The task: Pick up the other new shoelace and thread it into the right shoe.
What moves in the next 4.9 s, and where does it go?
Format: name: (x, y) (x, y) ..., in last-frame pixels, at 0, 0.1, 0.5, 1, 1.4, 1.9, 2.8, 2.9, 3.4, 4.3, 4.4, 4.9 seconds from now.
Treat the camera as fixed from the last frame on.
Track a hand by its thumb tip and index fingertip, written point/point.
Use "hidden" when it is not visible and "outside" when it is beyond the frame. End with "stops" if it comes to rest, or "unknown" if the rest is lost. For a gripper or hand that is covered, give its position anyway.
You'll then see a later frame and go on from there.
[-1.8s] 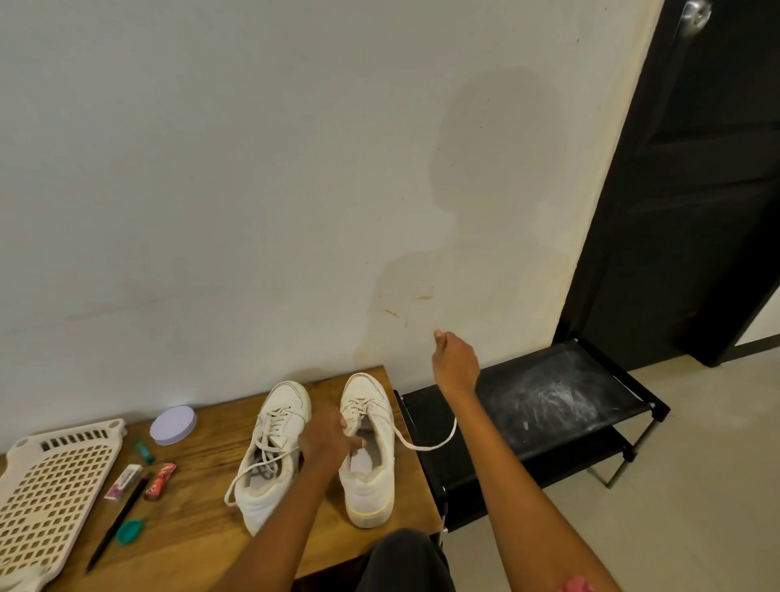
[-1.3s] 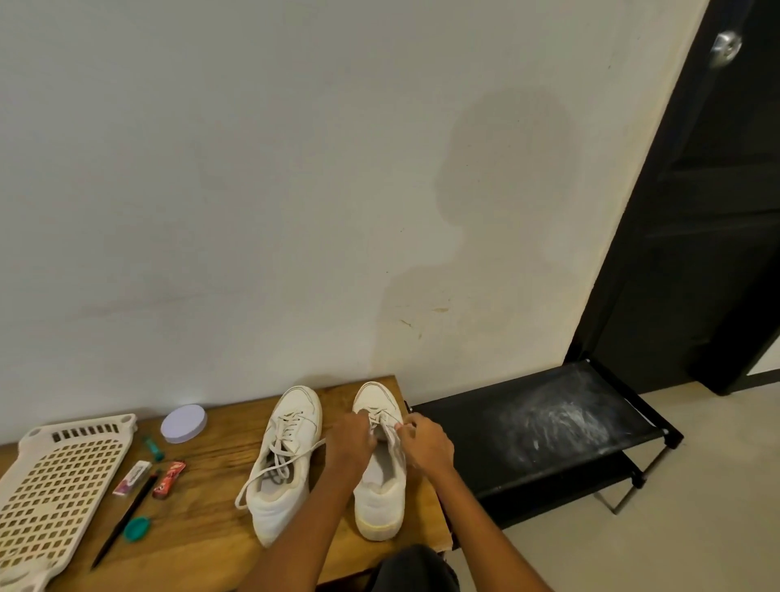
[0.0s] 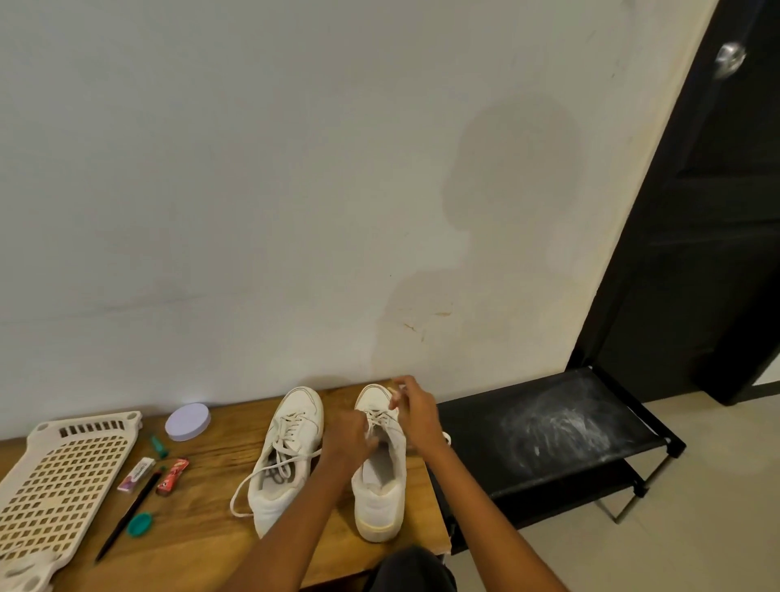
white shoelace: (384, 417) (376, 420) (363, 427) (364, 422) (352, 424) (327, 443) (364, 430) (364, 428) (346, 425) (346, 433) (353, 429) (371, 430)
left hand: (378, 430)/(369, 433) (368, 427)/(366, 433) (350, 435)/(357, 432) (353, 425)/(360, 429) (291, 408)/(298, 409) (225, 443)/(217, 432) (354, 437)/(353, 438) (351, 435)/(354, 444) (290, 376)/(310, 387) (321, 379)/(325, 380) (351, 405)/(353, 411) (378, 428)/(378, 426)
right hand: (397, 395)/(393, 388) (378, 409)/(377, 406) (361, 424)/(365, 420) (365, 422)/(370, 414) (357, 436)/(365, 446) (357, 439)/(364, 436) (386, 431)/(391, 428) (385, 431)/(392, 429) (384, 435)/(392, 429) (376, 428)/(382, 424) (380, 425)/(385, 424) (390, 426)/(385, 429)

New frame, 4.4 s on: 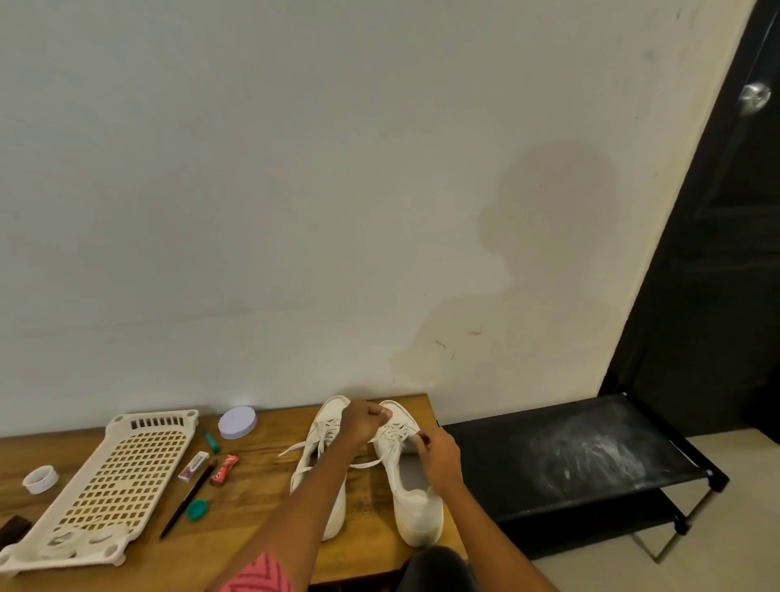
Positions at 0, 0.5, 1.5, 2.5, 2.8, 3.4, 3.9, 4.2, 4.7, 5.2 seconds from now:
white shoelace: (388, 435) (404, 438) (416, 438) (434, 438) (433, 434) (407, 438) (423, 439) (411, 430) (399, 439) (397, 438)
left hand: (387, 412)/(388, 419) (411, 436)/(410, 435) (413, 430)/(408, 419) (421, 434)/(413, 433) (417, 439)/(411, 432) (410, 445)/(390, 426) (409, 440)/(396, 425) (403, 438)/(396, 437) (387, 444)/(387, 444) (388, 447)/(395, 447)
right hand: (412, 434)/(416, 433) (421, 436)/(417, 438) (426, 433)/(418, 438) (460, 406)/(453, 413) (457, 429)/(464, 443) (417, 438)/(415, 434) (446, 437)/(449, 419) (431, 415)/(427, 423) (400, 445)/(401, 441) (402, 438)/(403, 430)

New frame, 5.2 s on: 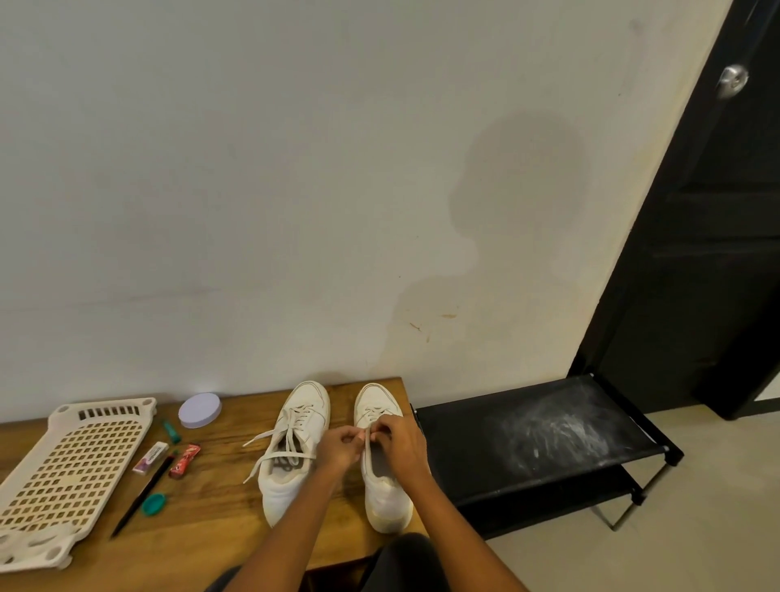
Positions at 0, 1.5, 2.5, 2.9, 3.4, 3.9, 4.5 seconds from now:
white shoelace: (369, 424) (368, 427) (369, 420) (361, 418) (349, 405) (376, 420) (384, 421)
left hand: (360, 433)/(367, 433) (362, 436)/(363, 429) (349, 434)/(350, 435) (332, 388)/(334, 384) (299, 314)/(294, 301) (369, 418)/(377, 412) (390, 422)/(383, 416)
right hand: (374, 424)/(376, 416) (360, 444)/(371, 452) (381, 427)/(387, 425) (388, 425)/(392, 421) (388, 424)/(391, 419) (393, 425)/(394, 425) (397, 425)/(393, 430)

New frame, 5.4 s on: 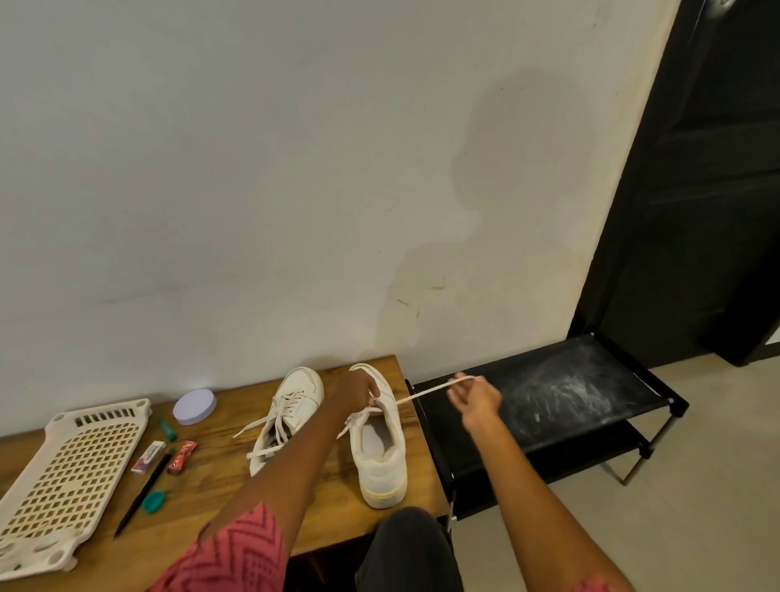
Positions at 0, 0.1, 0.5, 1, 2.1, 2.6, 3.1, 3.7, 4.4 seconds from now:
white shoelace: (402, 400) (408, 399) (390, 413) (380, 408) (353, 372) (359, 363) (359, 361) (358, 362) (363, 388)
left hand: (364, 394)/(375, 392) (369, 396)/(380, 391) (377, 431)/(358, 382) (372, 426)/(354, 428) (337, 298)/(344, 304) (341, 284)/(350, 294) (346, 293)/(353, 296) (352, 297)/(355, 302) (330, 370)/(317, 345)
right hand: (473, 380)/(462, 375) (496, 373)/(491, 364) (394, 414)/(396, 412) (415, 408)/(425, 408) (357, 298)/(353, 289) (361, 289)/(361, 280) (360, 286)/(361, 278) (347, 366)/(362, 368) (375, 318)/(369, 323)

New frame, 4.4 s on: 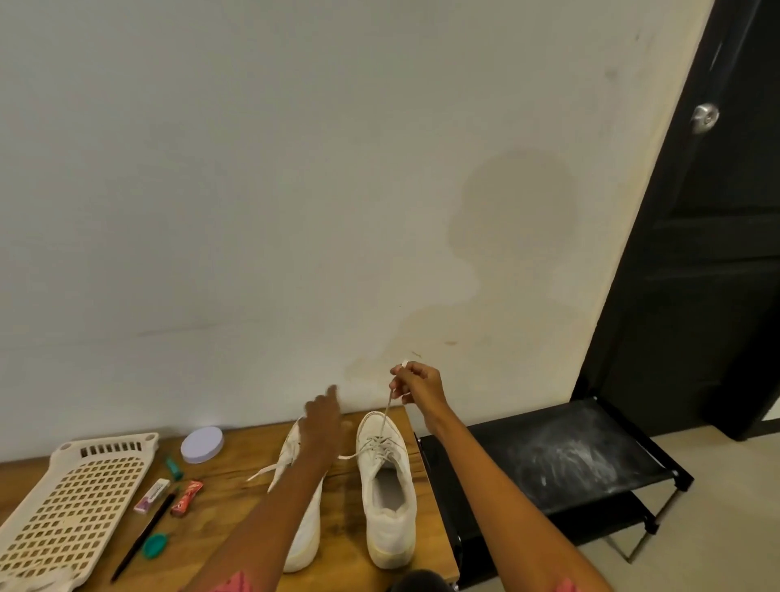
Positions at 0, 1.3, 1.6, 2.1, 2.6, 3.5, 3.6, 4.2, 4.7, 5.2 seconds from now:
white shoelace: (381, 439) (383, 446) (387, 446) (388, 448) (385, 449) (384, 451) (385, 451) (386, 460) (388, 453) (388, 451)
left hand: (348, 418)/(336, 391) (379, 431)/(380, 437) (385, 442)/(385, 428) (386, 440)/(392, 439) (375, 440)/(376, 426) (375, 444)/(378, 442) (371, 443)/(375, 443) (354, 458)/(356, 466) (374, 442)/(383, 439) (378, 439)/(380, 433)
right hand: (397, 370)/(391, 374) (392, 437)/(387, 428) (394, 441)/(389, 430) (391, 434)/(388, 438) (382, 445)/(381, 434) (383, 456)/(389, 443) (386, 456)/(394, 439) (419, 472)/(419, 477) (396, 438)/(391, 436) (395, 433)/(399, 429)

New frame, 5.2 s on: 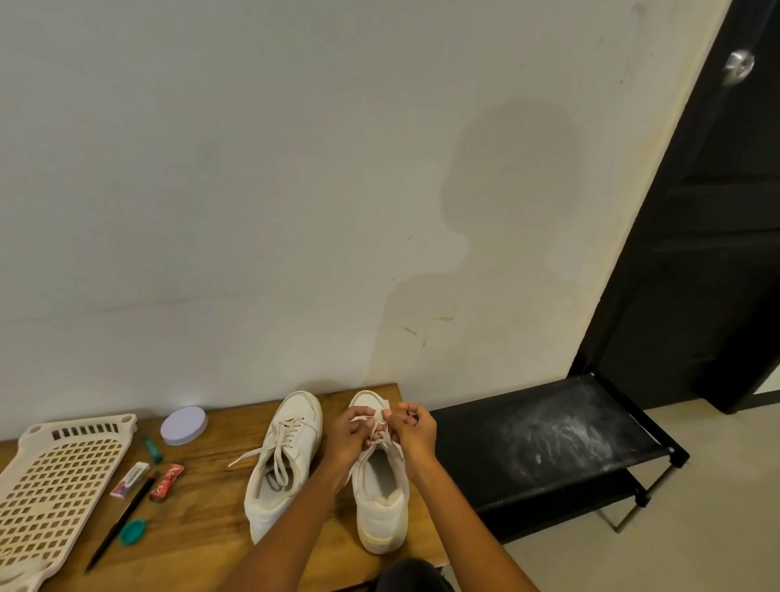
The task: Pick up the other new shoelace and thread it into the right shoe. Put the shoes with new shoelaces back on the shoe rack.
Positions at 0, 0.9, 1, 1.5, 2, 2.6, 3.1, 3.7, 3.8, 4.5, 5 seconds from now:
white sneaker: (380, 472) (380, 472) (380, 472) (380, 472) (380, 472) (380, 472) (380, 472) (380, 472) (380, 472) (377, 468) (448, 415)
white sneaker: (282, 465) (282, 465) (282, 465) (282, 465) (282, 465) (282, 465) (282, 465) (282, 465) (282, 465) (282, 474) (385, 423)
white shoelace: (379, 433) (379, 431) (378, 430) (378, 430) (374, 430) (370, 437) (378, 432) (376, 440) (376, 435) (373, 440) (451, 387)
left hand: (368, 421)/(371, 414) (377, 423)/(373, 416) (378, 420)/(377, 418) (381, 424)/(376, 412) (369, 417)/(374, 421) (370, 431)/(377, 430) (361, 431)/(362, 432) (335, 439)/(343, 438) (322, 440)/(330, 436) (293, 513)/(290, 484) (402, 467)/(399, 448)
right hand: (387, 414)/(391, 410) (378, 429)/(374, 423) (380, 425)/(375, 423) (384, 413)/(387, 418) (377, 427)/(379, 424) (374, 424)/(380, 422) (404, 432)/(403, 433) (408, 447)/(406, 449) (404, 440)/(403, 446) (363, 502)/(366, 462) (443, 442)/(449, 420)

